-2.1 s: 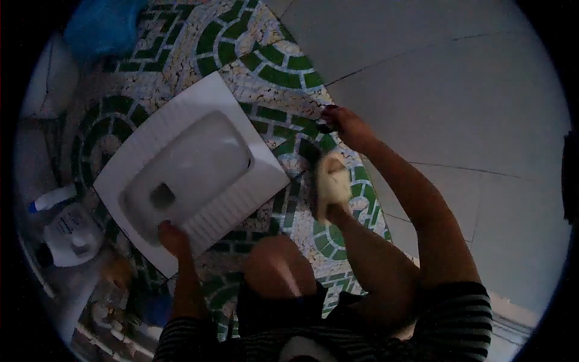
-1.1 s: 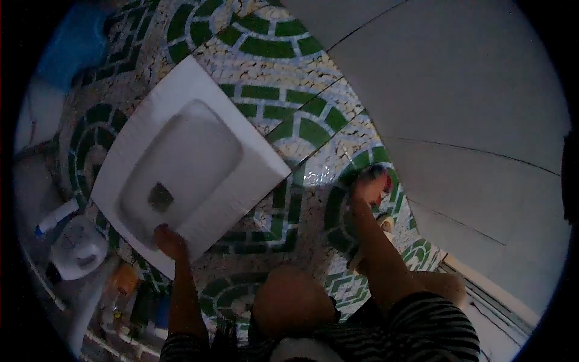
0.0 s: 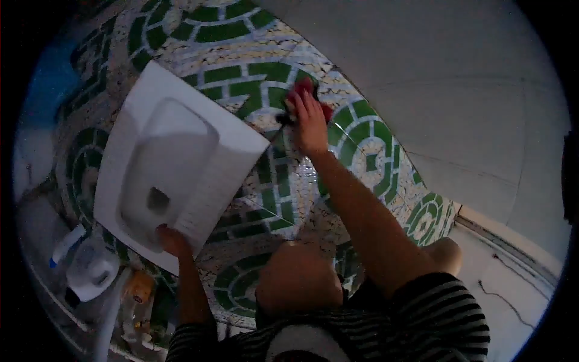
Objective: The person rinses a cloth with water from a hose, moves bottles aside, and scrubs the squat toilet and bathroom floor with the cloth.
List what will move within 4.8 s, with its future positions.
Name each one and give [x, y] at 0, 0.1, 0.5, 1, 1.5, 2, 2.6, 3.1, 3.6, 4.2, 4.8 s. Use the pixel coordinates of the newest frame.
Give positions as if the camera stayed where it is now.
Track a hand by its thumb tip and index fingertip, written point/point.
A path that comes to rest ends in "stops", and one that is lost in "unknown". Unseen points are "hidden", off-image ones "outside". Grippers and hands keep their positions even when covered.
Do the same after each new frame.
red and black patterned cloth: [304, 98] [307, 88] [405, 192] [406, 164] [411, 210] [437, 237] [443, 203] [444, 201] [412, 212] [392, 192] [360, 120]
left hand: [167, 228]/[166, 225] [165, 227]/[165, 225] [164, 226]/[157, 222] [313, 170]/[323, 159] [370, 204]/[378, 201] [353, 199]/[360, 195] [355, 199]/[357, 197] [339, 209]/[339, 205] [335, 211]/[332, 209] [311, 208]/[310, 203] [288, 307]/[284, 306]
right hand: [298, 125]/[295, 98] [306, 113]/[304, 86] [396, 190]/[405, 179] [400, 180]/[403, 163] [405, 221]/[408, 211] [432, 240]/[436, 237] [437, 205]/[444, 201] [440, 202]/[446, 199] [407, 224]/[411, 214] [385, 208]/[387, 195] [358, 130]/[358, 114]

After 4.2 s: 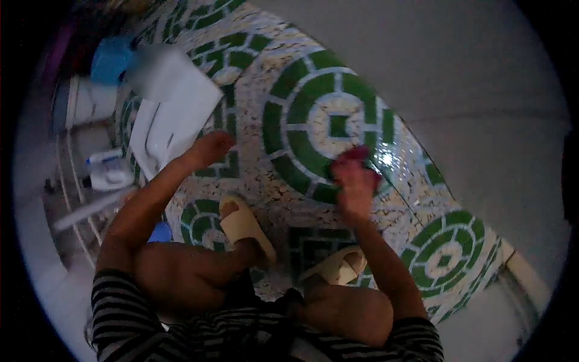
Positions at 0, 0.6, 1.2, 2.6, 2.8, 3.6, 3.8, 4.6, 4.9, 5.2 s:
red and black patterned cloth: [354, 167] [297, 64] [278, 77] [255, 189] [198, 218] [180, 133] [172, 131] [160, 142] [157, 164] [149, 177]
left hand: [228, 150]/[230, 146] [193, 248]/[191, 246] [216, 242]/[213, 238] [203, 236]/[200, 235] [207, 235]/[203, 234] [209, 237]/[207, 237] [205, 236]/[202, 235] [206, 238]/[205, 236] [199, 236]/[200, 235] [201, 236]/[198, 234]
right hand: [340, 188]/[341, 167] [301, 77]/[289, 56] [271, 93]/[264, 77] [256, 200]/[252, 187] [209, 227]/[198, 216] [182, 130]/[177, 118] [181, 133]/[169, 125] [167, 140]/[157, 137] [161, 160]/[153, 160] [155, 171]/[147, 171]

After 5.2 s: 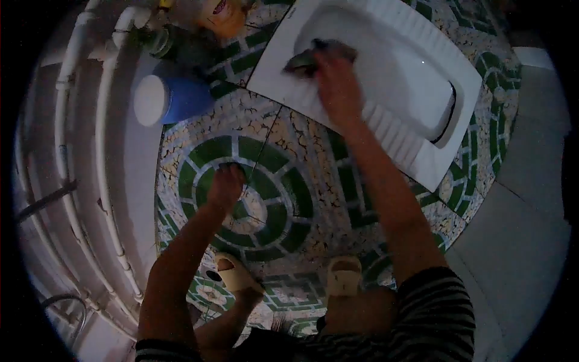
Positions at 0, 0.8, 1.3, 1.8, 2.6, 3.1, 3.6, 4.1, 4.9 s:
red and black patterned cloth: [306, 61] [277, 105] [345, 119] [356, 155] [357, 153] [314, 200] [306, 160] [261, 45] [259, 202]
left hand: [232, 176]/[233, 170] [235, 180]/[233, 175] [243, 201]/[241, 195] [248, 259]/[247, 251] [262, 306]/[258, 298] [260, 281]/[256, 269] [243, 242]/[237, 230] [240, 241]/[232, 230] [241, 239]/[232, 227]
right hand: [323, 77]/[320, 57] [287, 121]/[278, 104] [354, 127]/[356, 112] [363, 170]/[363, 156] [374, 161]/[373, 143] [337, 200]/[330, 188] [325, 168]/[318, 154] [272, 61]/[265, 48] [275, 207]/[266, 197]

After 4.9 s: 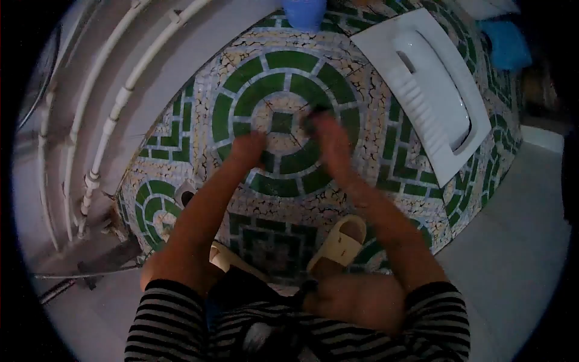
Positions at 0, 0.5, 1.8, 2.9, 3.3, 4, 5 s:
red and black patterned cloth: [315, 120] [340, 151] [200, 108] [246, 221] [143, 199] [164, 240] [164, 240]
metal-handled tool with wire head: [86, 273] [86, 273] [86, 273] [86, 273] [86, 273] [105, 276] [97, 252]
left hand: [259, 160]/[258, 143] [324, 159]/[322, 138] [212, 119]/[204, 104] [247, 204]/[249, 189] [153, 209]/[138, 200] [140, 264]/[139, 270] [116, 244]/[110, 247]
right hand: [327, 132]/[325, 119] [360, 152]/[361, 142] [364, 136]/[362, 131] [319, 145]/[313, 141] [274, 184]/[272, 182] [223, 199]/[222, 197] [230, 206]/[227, 205]

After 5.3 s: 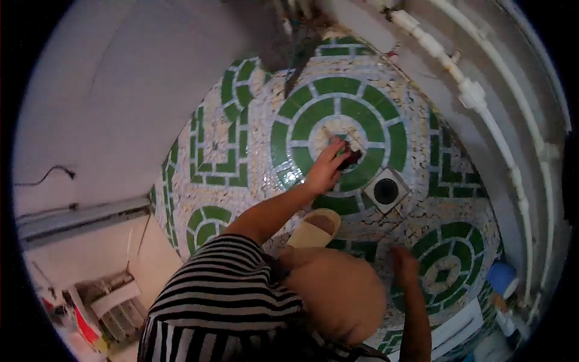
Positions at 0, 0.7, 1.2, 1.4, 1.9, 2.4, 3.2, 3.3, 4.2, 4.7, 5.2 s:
red and black patterned cloth: [345, 154] [326, 101] [427, 159] [359, 82] [460, 247] [336, 112] [476, 199] [461, 237] [404, 328] [481, 260] [395, 294]
left hand: [336, 171]/[349, 153] [332, 114]/[325, 96] [413, 158]/[425, 150] [361, 89]/[362, 78] [453, 242]/[464, 242] [340, 125]/[345, 110] [470, 212]/[476, 205] [452, 243]/[458, 238] [398, 323]/[405, 328] [467, 265]/[480, 263] [382, 304]/[389, 305]
right hand: [395, 256]/[393, 249] [393, 253]/[391, 248] [399, 262]/[398, 256] [410, 271]/[409, 264] [399, 281]/[399, 275] [397, 266]/[398, 260] [388, 341]/[391, 335] [387, 340]/[392, 335] [397, 335]/[399, 330] [403, 326]/[406, 321] [421, 325]/[423, 320]

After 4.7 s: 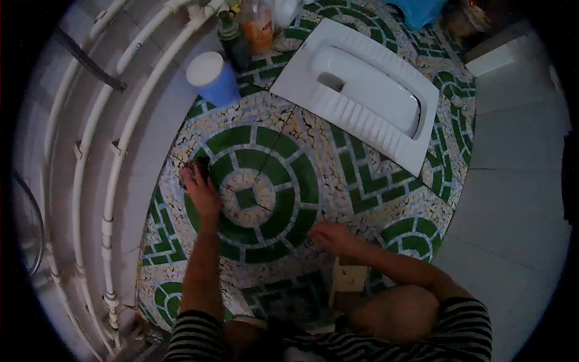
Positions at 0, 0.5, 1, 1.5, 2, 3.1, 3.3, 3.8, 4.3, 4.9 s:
red and black patterned cloth: [196, 170] [295, 235] [220, 314] outside hidden hidden hidden hidden hidden hidden
left hand: [214, 181]/[202, 166] [311, 248]/[313, 235] [204, 313]/[217, 297] outside unknown
right hand: [315, 236]/[311, 232] [293, 233]/[287, 229] [241, 342]/[245, 336] [276, 356]/[287, 359] outside unknown

